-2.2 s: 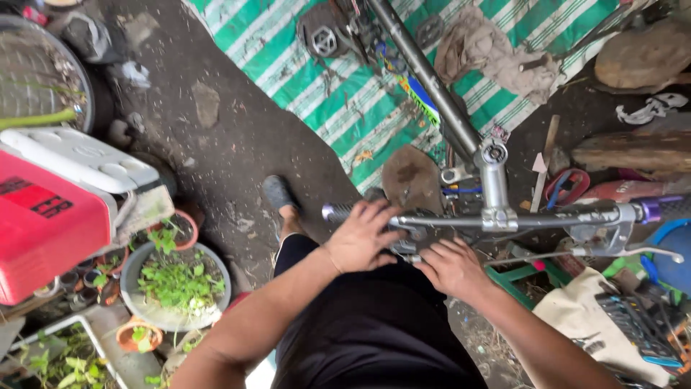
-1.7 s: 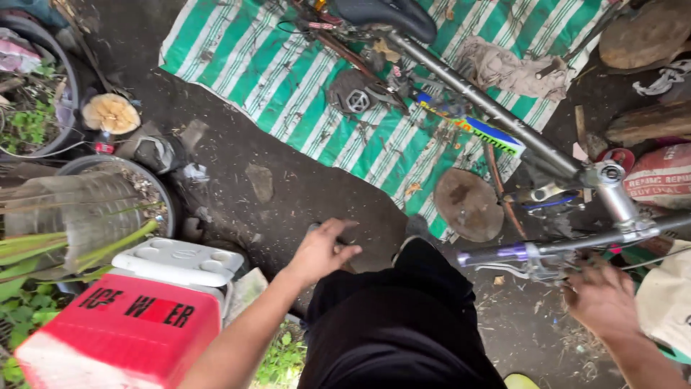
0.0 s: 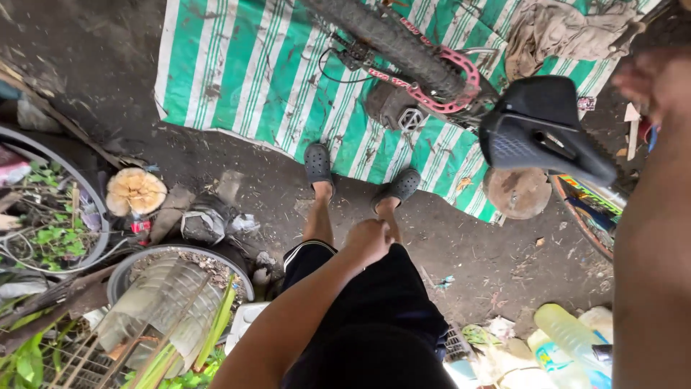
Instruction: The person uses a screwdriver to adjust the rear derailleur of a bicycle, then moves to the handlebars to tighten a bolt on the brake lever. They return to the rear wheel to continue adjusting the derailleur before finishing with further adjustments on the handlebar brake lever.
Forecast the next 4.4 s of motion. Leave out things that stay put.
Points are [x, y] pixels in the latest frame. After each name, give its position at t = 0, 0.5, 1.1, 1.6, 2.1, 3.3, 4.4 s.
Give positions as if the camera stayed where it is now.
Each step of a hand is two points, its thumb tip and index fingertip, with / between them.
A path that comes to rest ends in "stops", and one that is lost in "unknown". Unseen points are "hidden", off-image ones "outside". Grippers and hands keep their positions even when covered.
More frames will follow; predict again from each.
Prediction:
gray mountain bicycle: [507, 119] [507, 119] [507, 119] [507, 119] [507, 119] [498, 157] [514, 143]
brake cable with silver barrel adjuster: hidden hidden hidden [433, 132] [433, 131] hidden [507, 59]
left hand: [392, 239]/[386, 236] [350, 184]/[356, 189] [458, 141]/[459, 141] [438, 130]/[437, 136] [425, 139]/[428, 136] [507, 91]/[507, 91] [507, 62]/[504, 63]
right hand: [630, 95]/[618, 78] [383, 229]/[386, 225] [391, 244]/[393, 248] [458, 122]/[456, 120] [455, 115]/[457, 115] [433, 174]/[425, 171] [510, 68]/[499, 63]

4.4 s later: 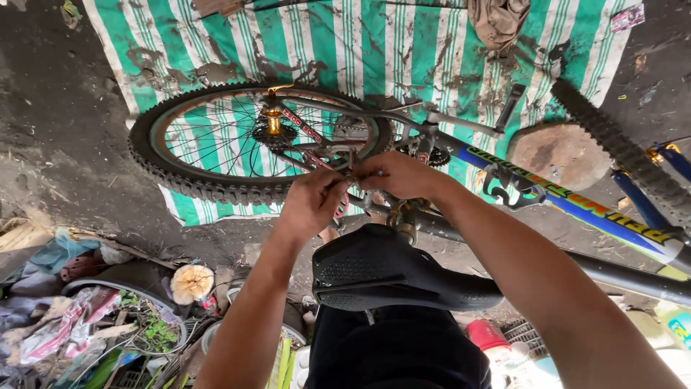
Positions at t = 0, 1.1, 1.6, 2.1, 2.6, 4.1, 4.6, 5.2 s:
gray mountain bicycle: [453, 194] [451, 196] [453, 198] [470, 215] [639, 300] [659, 288] outside [687, 326]
brake cable with silver barrel adjuster: [352, 176] [348, 166] [355, 169] [376, 184] outside outside outside outside
left hand: [346, 187]/[348, 184] [343, 175]/[340, 174] [348, 175]/[347, 169] [362, 180]/[358, 154] [358, 162]/[347, 146] outside outside outside
right hand: [359, 183]/[350, 177] [354, 165]/[346, 153] [365, 175]/[354, 153] [557, 276]/[557, 251] outside outside outside outside

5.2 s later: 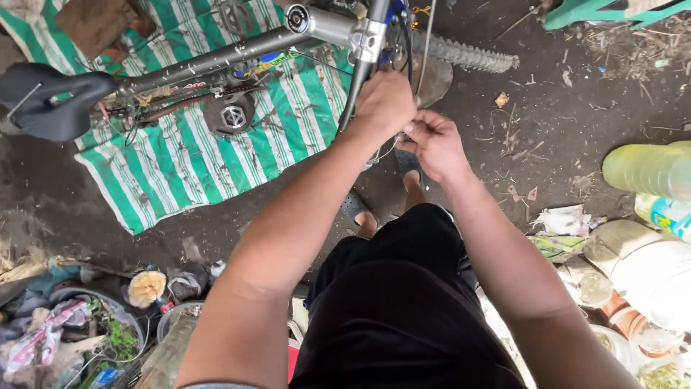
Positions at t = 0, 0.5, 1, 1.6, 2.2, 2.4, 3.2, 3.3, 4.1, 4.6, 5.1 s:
gray mountain bicycle: [238, 59] [232, 57] [238, 55] [256, 55] [253, 51] [254, 47] [240, 51] [242, 50] [237, 53] [243, 53] [242, 59]
brake cable with silver barrel adjuster: [406, 130] [406, 137] [409, 137] [412, 137] [411, 145] [411, 144] [410, 145] [410, 144] [407, 138] [403, 148] [408, 141]
left hand: [408, 104]/[402, 102] [364, 185]/[353, 180] [372, 176]/[353, 167] [378, 165]/[364, 169] [381, 162]/[364, 169] [378, 162]/[366, 167] [377, 165]/[377, 167] [379, 164]/[379, 167] [371, 174]/[359, 170] [354, 184]/[350, 183] [380, 167]/[364, 151]
right hand: [405, 123]/[401, 118] [403, 127]/[402, 123] [388, 156]/[398, 147] [390, 158]/[399, 147] [391, 163]/[399, 155] [390, 162]/[399, 154] [389, 164]/[398, 157] [390, 161]/[398, 154] [388, 158]/[396, 149] [384, 166]/[392, 157] [388, 161]/[396, 151]

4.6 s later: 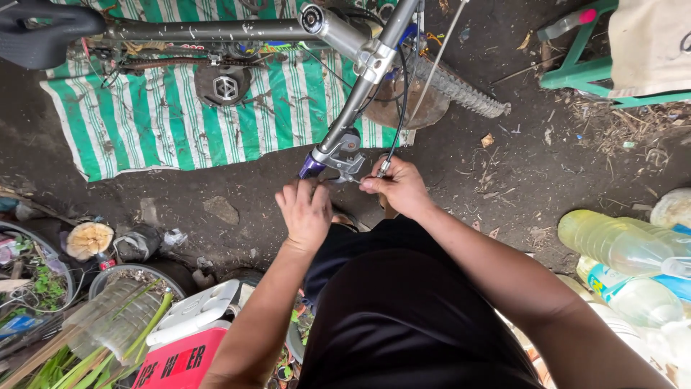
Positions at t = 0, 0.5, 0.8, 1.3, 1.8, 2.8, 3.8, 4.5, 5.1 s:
brake cable with silver barrel adjuster: [384, 168] [391, 162] [391, 153] [388, 144] [377, 131] [380, 142] stops
left hand: [329, 190]/[326, 188] [358, 180]/[346, 161] [352, 177]/[343, 161] [356, 175]/[340, 164] stops
right hand: [363, 180]/[372, 173] [367, 175]/[377, 168] [367, 167]/[378, 159] [367, 162]/[375, 150] [357, 149]/[365, 141] [380, 146]/[373, 138] [375, 149]/[374, 143] [369, 149]/[371, 148] [367, 147]/[370, 153]

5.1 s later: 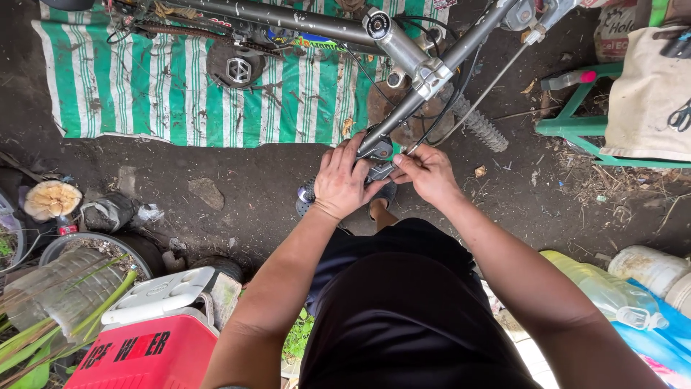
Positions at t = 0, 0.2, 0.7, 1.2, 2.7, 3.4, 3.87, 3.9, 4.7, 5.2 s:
right hand: [396, 157]/[397, 163] [392, 152]/[395, 173] [406, 157]/[401, 148] [404, 158]/[401, 158] [396, 155]/[406, 172] [399, 160]/[402, 164] [397, 156]/[408, 173] [398, 155]/[406, 171] [397, 152]/[405, 171] [400, 161]/[396, 158]

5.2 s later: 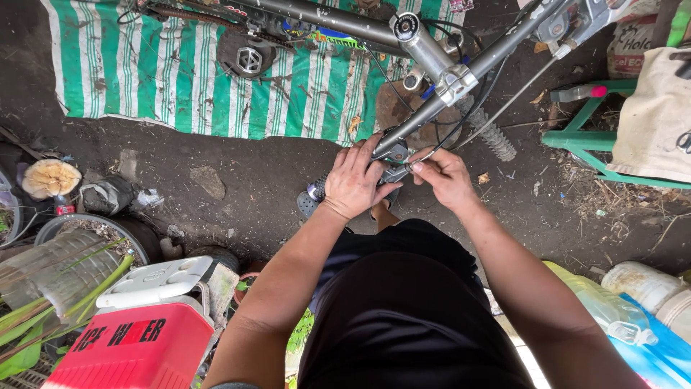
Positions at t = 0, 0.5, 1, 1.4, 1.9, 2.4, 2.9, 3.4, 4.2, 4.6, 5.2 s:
left hand: [403, 185]/[382, 167] [402, 184]/[381, 167] [402, 185]/[381, 167] [402, 185]/[381, 167] [402, 184]/[381, 167] [402, 185]/[380, 167] [403, 185]/[381, 167] [401, 186]/[380, 168] [423, 170]/[413, 159] [422, 162]/[417, 161] [420, 161]/[414, 160]
right hand: [415, 166]/[410, 162] [417, 165]/[414, 163] [414, 162]/[412, 163] [413, 161]/[411, 166] [416, 164]/[410, 159] [412, 163]/[410, 163] [410, 164]/[411, 168] [403, 174]/[404, 164] [399, 170]/[409, 171] stops

